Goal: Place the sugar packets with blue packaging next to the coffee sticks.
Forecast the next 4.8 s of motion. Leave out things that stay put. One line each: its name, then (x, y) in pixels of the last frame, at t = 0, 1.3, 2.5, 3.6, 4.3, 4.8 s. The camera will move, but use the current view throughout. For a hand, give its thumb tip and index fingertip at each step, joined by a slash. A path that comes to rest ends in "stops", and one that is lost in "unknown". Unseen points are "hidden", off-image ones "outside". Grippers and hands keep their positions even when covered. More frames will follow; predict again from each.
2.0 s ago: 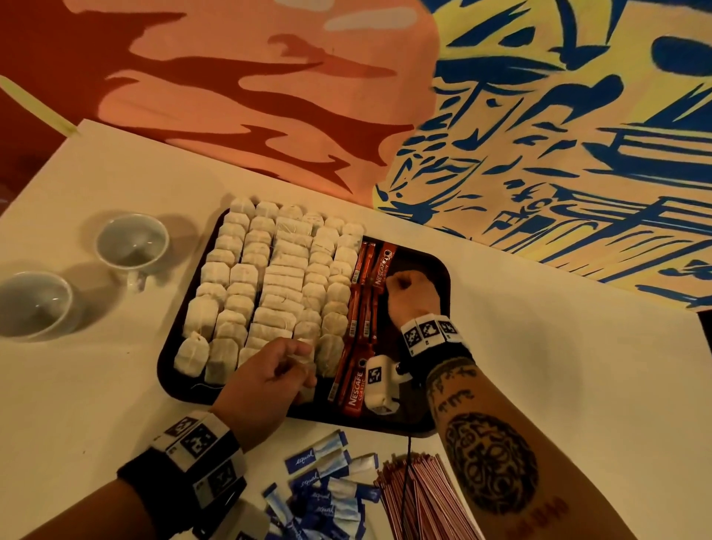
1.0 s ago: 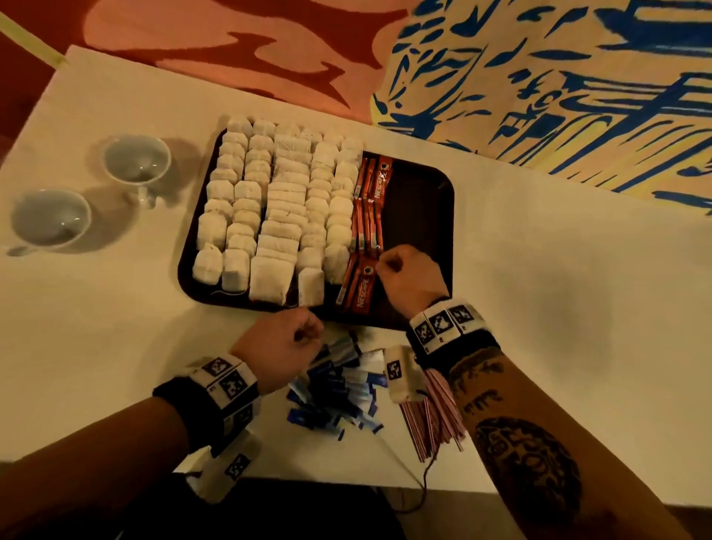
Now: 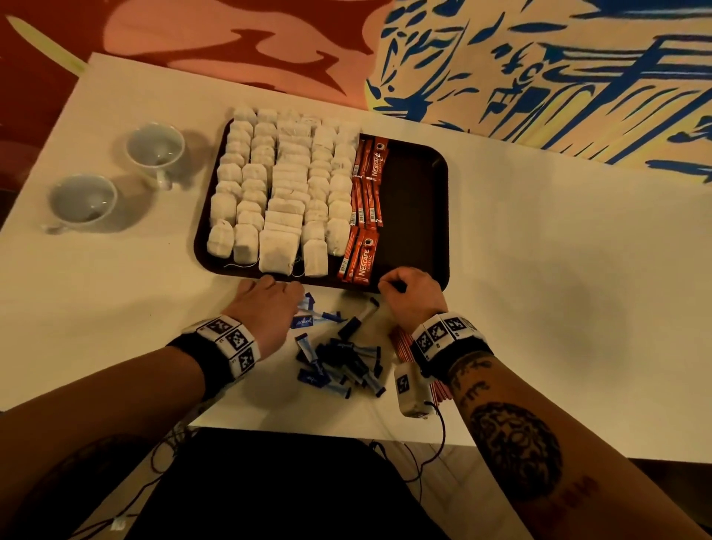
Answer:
blue and white sugar packet: hidden hidden (386, 207) (395, 177) (391, 178) (388, 161)
bunch of blue sugar packets: (303, 312) (316, 317) (354, 216) (301, 198) (316, 200) (335, 217)
left hand: (280, 309)/(298, 301) (309, 324)/(311, 308) (370, 218)/(366, 211) (308, 199)/(313, 220) (322, 201)/(331, 208) (356, 207)/(354, 223)
right hand: (381, 281)/(378, 282) (386, 271)/(384, 271) (368, 215)/(373, 208) (388, 166)/(401, 168) (384, 165)/(394, 164) (351, 197)/(347, 206)

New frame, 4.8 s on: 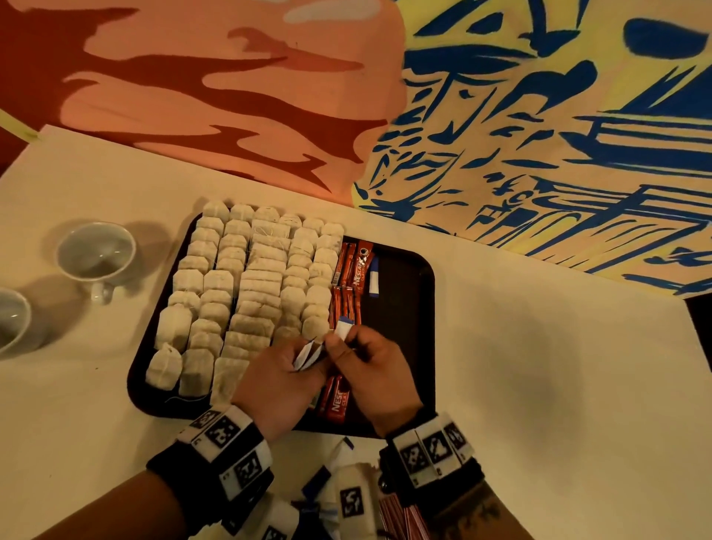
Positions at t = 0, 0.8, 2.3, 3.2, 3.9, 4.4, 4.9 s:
blue and white sugar packet: (343, 331) (371, 304) (369, 320) (369, 320) (369, 320) (369, 320) (371, 314)
blue and white sugar packet: hidden hidden (335, 356) (343, 358) (363, 357) (360, 357) (359, 363)
bunch of blue sugar packets: (308, 355) (276, 356) (310, 344) (315, 377) hidden hidden hidden
left hand: (335, 350)/(331, 369) (295, 345)/(295, 374) (326, 350)/(335, 356) (334, 376)/(340, 387) (312, 372)/(318, 383) (315, 376)/(322, 388) (310, 369)/(317, 383)
right hand: (329, 336)/(324, 343) (363, 302)/(379, 306) (337, 354)/(334, 336) (343, 365)/(344, 363) (366, 358)/(369, 357) (364, 360)/(371, 357) (371, 314)/(375, 308)

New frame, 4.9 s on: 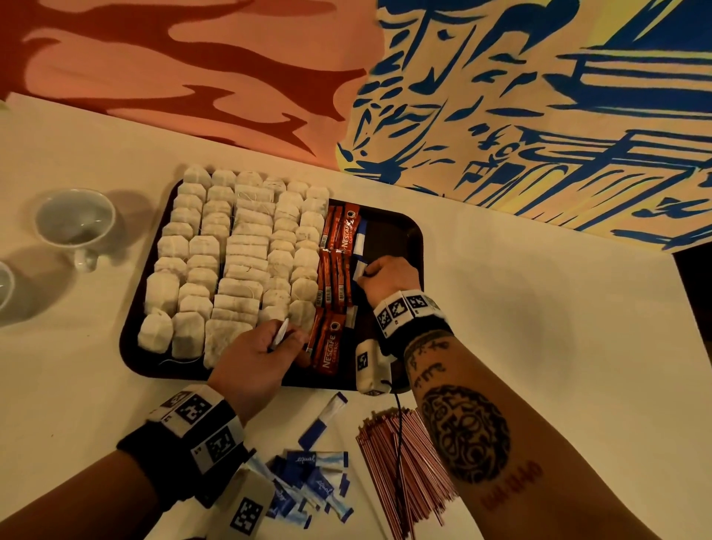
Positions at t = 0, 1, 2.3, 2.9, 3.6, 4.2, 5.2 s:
blue and white sugar packet: (280, 333) (328, 339) (368, 237) stops
blue and white sugar packet: hidden hidden hidden hidden hidden (304, 344) (371, 283)
bunch of blue sugar packets: (289, 488) (289, 488) (289, 488) (291, 534) (243, 506) (255, 418) (248, 296)
left hand: (299, 326)/(307, 339) (323, 369)/(341, 311) (275, 401)/(286, 390) (270, 512)/(283, 483) (217, 436)/(252, 417) (271, 359)/(278, 372) (267, 312)/(255, 340)
right hand: (360, 276)/(364, 270) (325, 353)/(327, 358) (374, 225)/(383, 246) (373, 340)/(375, 337) (372, 348)/(370, 344) (297, 362)/(301, 341) (367, 276)/(374, 282)

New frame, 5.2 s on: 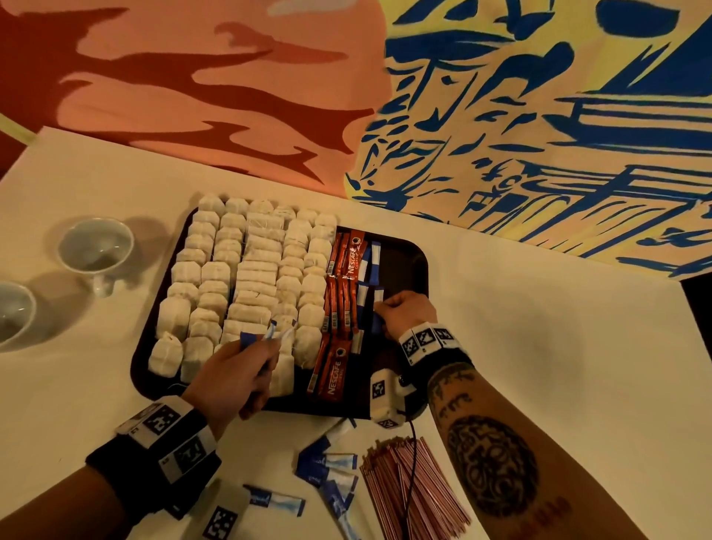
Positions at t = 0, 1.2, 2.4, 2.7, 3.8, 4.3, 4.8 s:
blue and white sugar packet: hidden hidden (360, 369) (375, 354) (364, 358) stops
bunch of blue sugar packets: (263, 337) (285, 345) (322, 386) (287, 397) (288, 385) (315, 374) (299, 353)
left hand: (275, 339)/(263, 368) (296, 352)/(299, 371) (339, 382)/(331, 423) (302, 388)/(316, 397) (309, 379)/(308, 385) (336, 378)/(335, 394) (325, 352)/(319, 370)
right hand: (373, 302)/(379, 308) (374, 279)/(376, 281) (354, 369)/(353, 383) (376, 347)/(378, 352) (354, 336)/(352, 338) (323, 358)/(319, 354) (333, 326)/(332, 334)

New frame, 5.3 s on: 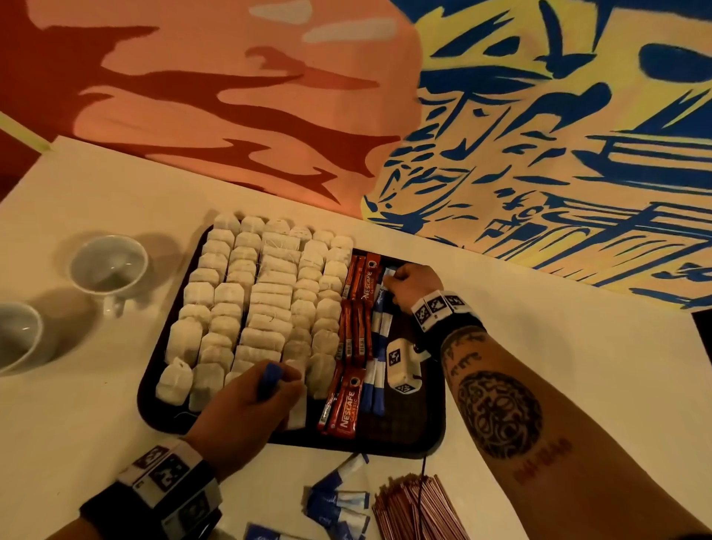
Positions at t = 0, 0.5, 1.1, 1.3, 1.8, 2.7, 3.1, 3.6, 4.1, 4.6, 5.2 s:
blue and white sugar packet: (269, 379) (268, 374) (313, 383) (328, 403) (381, 333) (388, 292) stops
bunch of blue sugar packets: (336, 507) (336, 507) (336, 507) (336, 507) (336, 507) (336, 507) (336, 507) (336, 507) (348, 489) (312, 493) (293, 481)
left hand: (295, 379)/(300, 377) (292, 373)/(299, 374) (331, 398)/(328, 368) (343, 420)/(360, 383) (326, 403)/(314, 341) (299, 399)/(315, 393) (299, 427)/(311, 419) outside/(297, 529) (347, 496)/(342, 466) (316, 512)/(297, 480) (285, 497)/(291, 475)
right hand: (384, 274)/(388, 285) (379, 278)/(389, 283) (332, 389)/(330, 386) (332, 409)/(331, 419) (381, 312)/(384, 319) (384, 270)/(390, 283) (399, 274)/(407, 295) (395, 388)/(398, 384) (399, 400)/(395, 393) stops

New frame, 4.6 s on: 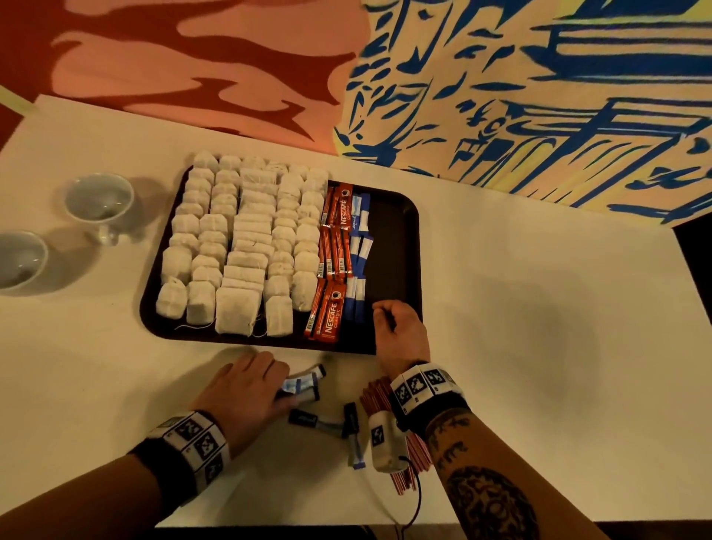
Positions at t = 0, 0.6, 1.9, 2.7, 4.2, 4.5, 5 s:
blue and white sugar packet: hidden hidden (307, 299) (355, 247) stops
blue and white sugar packet: hidden hidden (298, 280) (276, 279) (368, 248) stops
bunch of blue sugar packets: (301, 383) (285, 377) (280, 284) (261, 284) (287, 280) (290, 286) (291, 286)
left hand: (303, 391)/(290, 379) (278, 387)/(285, 375) (299, 286)/(299, 292) (276, 287)/(281, 294) (316, 282)/(307, 291) (314, 291)/(309, 298) (316, 290)/(312, 300)
right hand: (380, 308)/(374, 303) (378, 310)/(376, 303) (303, 315)/(301, 295) (356, 250)/(361, 252) (363, 238)/(372, 240) (357, 239)/(369, 243) (370, 245)/(368, 248)

